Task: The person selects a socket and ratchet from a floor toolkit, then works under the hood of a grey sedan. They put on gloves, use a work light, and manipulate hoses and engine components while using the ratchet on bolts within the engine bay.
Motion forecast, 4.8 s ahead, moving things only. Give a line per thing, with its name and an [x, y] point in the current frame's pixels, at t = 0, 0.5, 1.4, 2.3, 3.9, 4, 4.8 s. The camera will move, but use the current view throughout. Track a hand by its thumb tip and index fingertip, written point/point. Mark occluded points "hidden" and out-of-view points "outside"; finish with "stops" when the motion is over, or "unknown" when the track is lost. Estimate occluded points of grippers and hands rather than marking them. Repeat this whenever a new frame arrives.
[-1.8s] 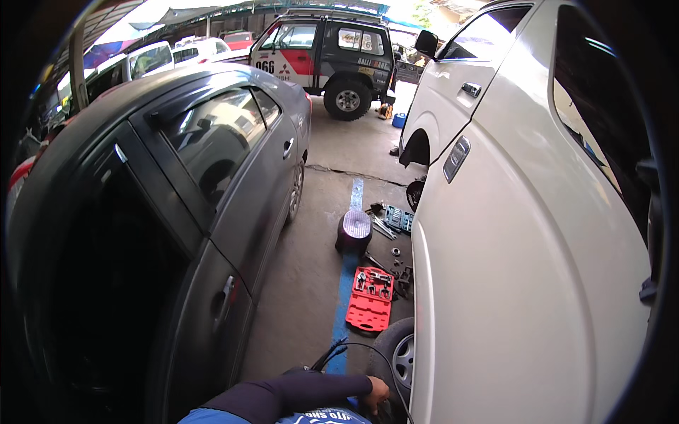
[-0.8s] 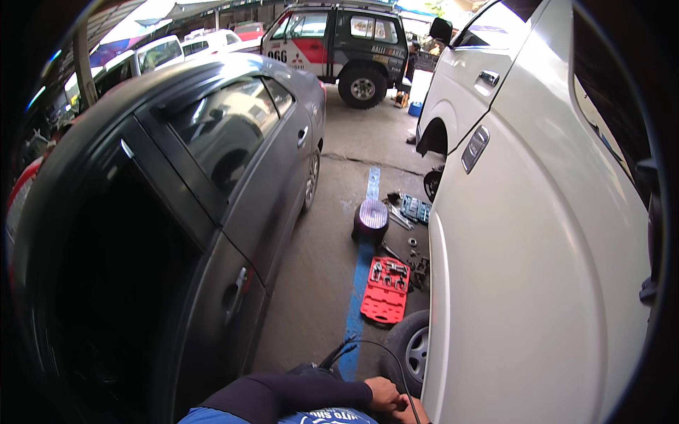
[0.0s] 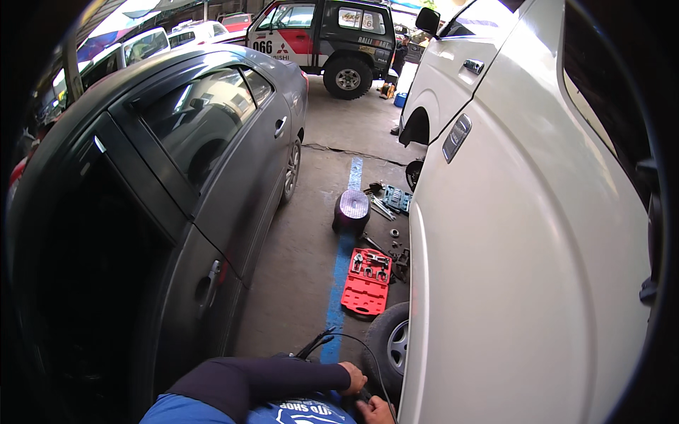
left hand: [355, 394]/[356, 383] [236, 374]/[226, 367] [248, 410]/[244, 413] [249, 284]/[242, 280] [232, 326]/[230, 332] [236, 322]/[234, 329] [275, 176]/[269, 179]
right hand: [361, 401]/[372, 409] [326, 387]/[331, 386] [259, 378]/[267, 367] [344, 319]/[354, 336] [356, 292]/[359, 300] [363, 287]/[365, 295] [351, 260]/[344, 269]

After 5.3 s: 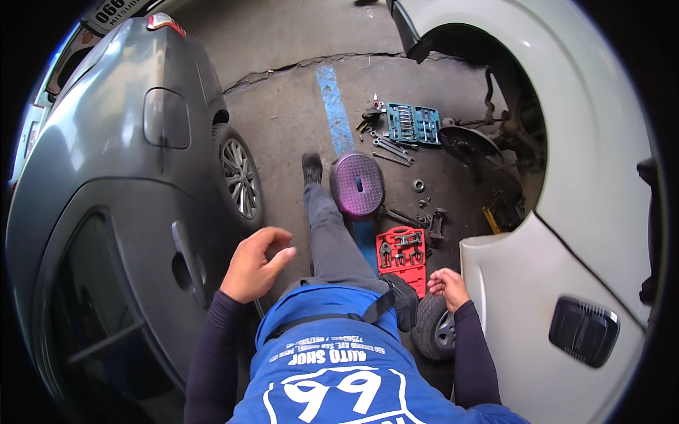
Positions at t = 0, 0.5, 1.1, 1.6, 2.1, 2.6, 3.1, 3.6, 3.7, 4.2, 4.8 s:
chrome socket extension bar: hidden hidden hidden [440, 149] [433, 146] [359, 70] [361, 60] [364, 57] [364, 56] [362, 57] [353, 53]
chrome deep socket: hidden hidden [401, 105] [401, 105] [401, 105] [401, 105] [410, 117] [386, 95] [386, 98] [374, 90] [358, 79]
left hand: [291, 253]/[288, 241] [283, 90]/[269, 78] [318, 65]/[318, 60] [314, 67]/[314, 63] [325, 71]/[324, 66] [362, 69]/[362, 72] [352, 61]/[350, 64] [347, 55]/[346, 59] [343, 55]/[342, 58] [346, 55]/[345, 58] [355, 60]/[349, 65]
right hand: [438, 273]/[434, 278] [390, 136]/[390, 140] [422, 145]/[424, 148] [435, 155]/[439, 156] [431, 153]/[435, 155] [374, 88]/[370, 93] [411, 121]/[415, 125] [390, 89]/[395, 87] [390, 89]/[394, 88] [383, 87]/[384, 90] [361, 78]/[361, 81]

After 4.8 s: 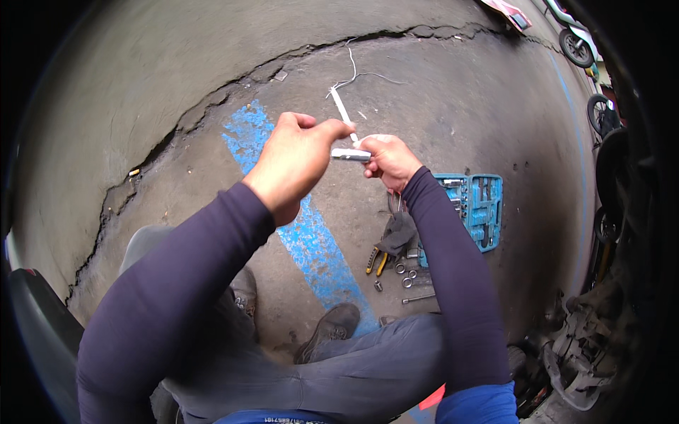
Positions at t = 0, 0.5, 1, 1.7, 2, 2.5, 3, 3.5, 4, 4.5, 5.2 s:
chrome socket extension bar: [344, 114] [410, 152] [392, 161] [415, 168] [385, 281] hidden hidden hidden outside outside outside
chrome deep socket: [351, 155] [389, 225] [390, 186] [395, 186] [341, 242] hidden outside outside outside outside outside
chrome deep socket: [453, 209] [453, 209] [453, 209] [452, 210] [427, 276] hidden hidden hidden hidden outside outside
left hand: [349, 123]/[318, 130] [391, 167]/[371, 181] [405, 170]/[378, 171] [389, 201]/[376, 176] [364, 262]/[333, 244] unknown
right hand: [357, 145]/[358, 151] [395, 211]/[397, 202] [457, 212]/[458, 213] [452, 210]/[467, 208] [415, 271]/[437, 247] unknown

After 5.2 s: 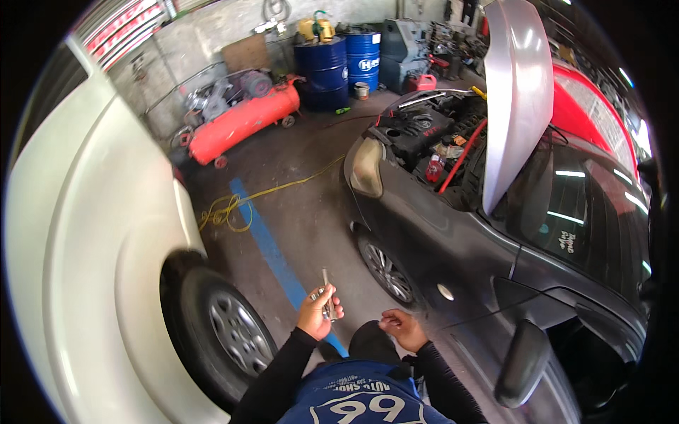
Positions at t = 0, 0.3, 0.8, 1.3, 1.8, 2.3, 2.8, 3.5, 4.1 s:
chrome socket extension bar: [327, 289] [294, 201] [255, 145] [315, 90] [368, 76] [414, 88] [417, 94] stops
chrome deep socket: [325, 305] [288, 231] [258, 163] [308, 95] [365, 82] [423, 88] [427, 90] [433, 92] [433, 92]
chrome deep socket: [331, 314] [297, 233] hidden hidden hidden hidden hidden [430, 91] [430, 91]
left hand: [331, 289]/[333, 291] [302, 221]/[300, 218] [259, 157]/[258, 158] [311, 102]/[312, 106] [362, 88]/[368, 90] [420, 92]/[424, 94] [421, 99]/[432, 103] [432, 95]/[445, 92] [481, 105]/[487, 104]
right hand: [381, 325]/[383, 318] [357, 248]/[363, 248] [313, 142]/[317, 141] [349, 121]/[356, 121] [371, 86]/[377, 85] [406, 100]/[408, 103] [407, 106]/[414, 107] [403, 110]/[407, 112] [373, 110]/[373, 112]

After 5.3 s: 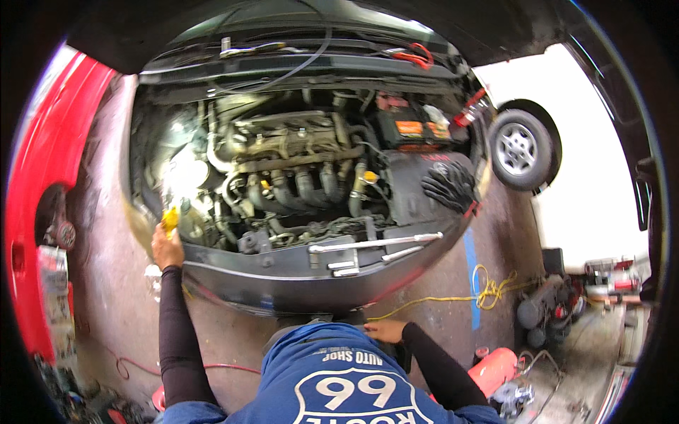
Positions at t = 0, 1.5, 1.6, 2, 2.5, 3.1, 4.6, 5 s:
black glove with red cuff: [443, 191] [451, 223] [447, 224] [400, 243] [395, 244] [352, 241] [360, 240] [388, 213]
left hand: [173, 231]/[161, 222] [458, 271]/[461, 265] [447, 266]/[450, 268] [419, 268]/[421, 265] [405, 263]/[408, 243] [368, 260]/[360, 233] [382, 230]/[372, 215] [391, 189]/[383, 172]
right hand: [364, 333]/[365, 332] [483, 270]/[483, 261] [478, 277]/[479, 267] [457, 287]/[455, 284] [451, 317]/[454, 299] [406, 314]/[407, 298] [427, 296]/[432, 287] [450, 267]/[465, 254]

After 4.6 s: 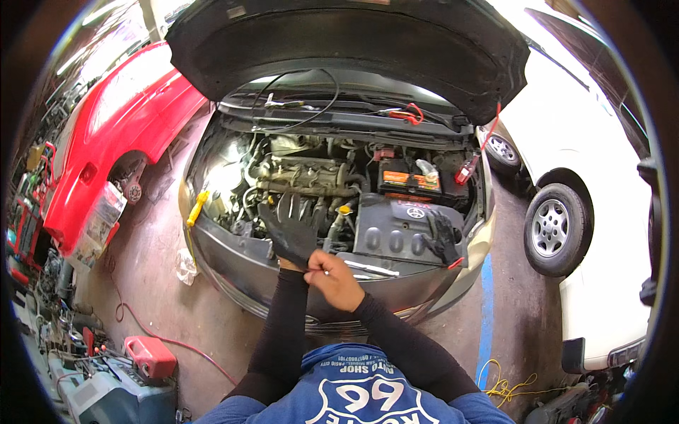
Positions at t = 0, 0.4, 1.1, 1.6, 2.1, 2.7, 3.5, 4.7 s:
black glove with red cuff: [291, 231] [330, 221] [365, 242] [388, 232] [347, 191] [327, 214] [281, 305] [298, 367]
black glove with red cuff: [443, 237] [443, 237] [443, 237] [443, 237] [443, 237] [443, 237] [443, 237] [322, 334]
left hand: [297, 219]/[295, 208] [316, 194]/[317, 183] [388, 240]/[380, 230] [378, 202]/[371, 193] [347, 154]/[364, 153] [303, 173]/[327, 174] [262, 275]/[287, 271] [329, 342]/[325, 340]
right hand: [309, 277]/[318, 273] [351, 270]/[374, 264] [381, 247]/[384, 250] [342, 257]/[341, 251] [367, 225]/[372, 228] [343, 264]/[352, 267] [457, 271]/[454, 264] [336, 304]/[335, 310]

